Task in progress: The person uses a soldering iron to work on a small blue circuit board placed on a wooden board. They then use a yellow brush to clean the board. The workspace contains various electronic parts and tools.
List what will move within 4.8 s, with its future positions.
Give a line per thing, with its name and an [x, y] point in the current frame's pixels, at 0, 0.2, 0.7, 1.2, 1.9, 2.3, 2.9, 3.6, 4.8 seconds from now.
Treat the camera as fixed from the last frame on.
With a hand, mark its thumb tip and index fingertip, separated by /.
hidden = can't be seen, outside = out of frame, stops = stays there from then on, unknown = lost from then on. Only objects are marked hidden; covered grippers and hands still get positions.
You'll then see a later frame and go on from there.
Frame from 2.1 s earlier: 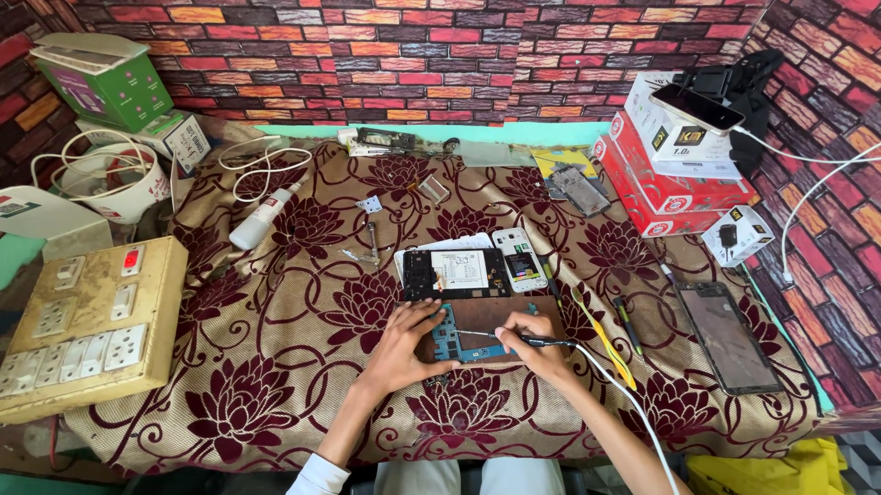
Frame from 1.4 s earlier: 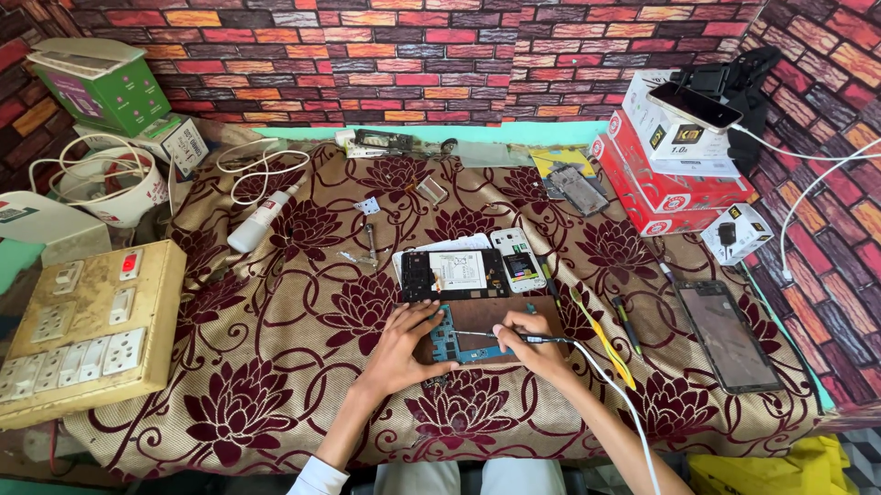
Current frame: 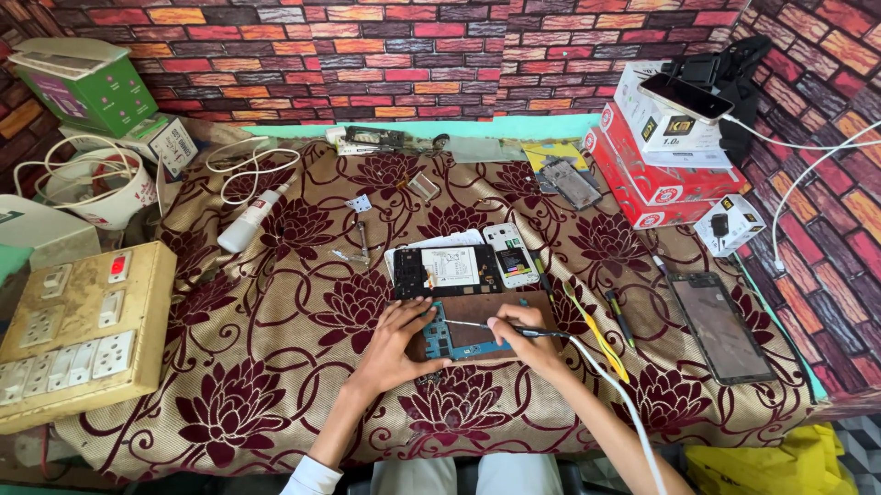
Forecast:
black soldering iron with white cord: [518, 330] [518, 334] [517, 335] [517, 336] [516, 336] [513, 348] [503, 367] [513, 353] [514, 341]
right hand: [490, 324]/[494, 336] [490, 330]/[492, 336] [488, 332]/[491, 338] [488, 330]/[494, 344] [487, 332]/[491, 340] [484, 341]/[489, 348] [481, 351]/[481, 351] [485, 341]/[487, 349] [483, 338]/[479, 335]

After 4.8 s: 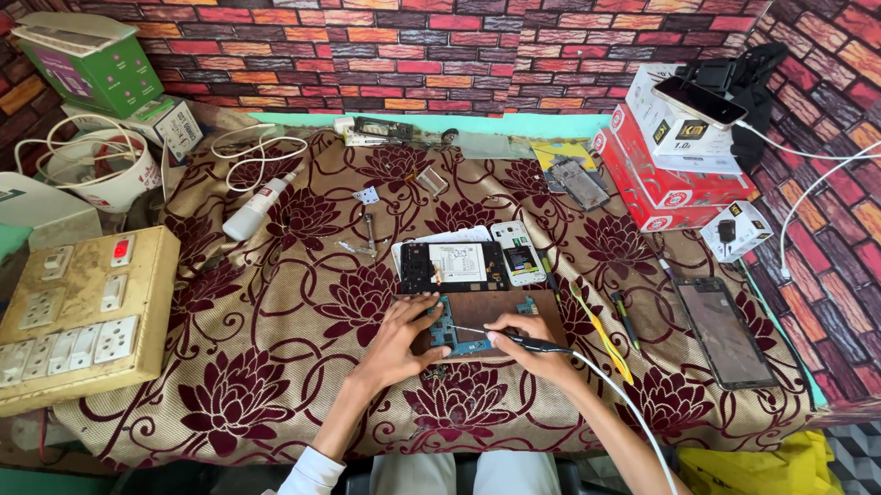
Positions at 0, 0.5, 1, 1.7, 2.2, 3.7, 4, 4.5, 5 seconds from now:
black soldering iron with white cord: [520, 341] [524, 335] [523, 344] [521, 339] [517, 354] [503, 367] [507, 361] [522, 349] [520, 349]
right hand: [490, 338]/[486, 334] [493, 326]/[497, 343] [490, 339]/[488, 339] [488, 332]/[493, 342] [484, 346]/[486, 344] [476, 359]/[479, 356] [481, 346]/[484, 344] [492, 339]/[496, 344] [488, 339]/[491, 342]

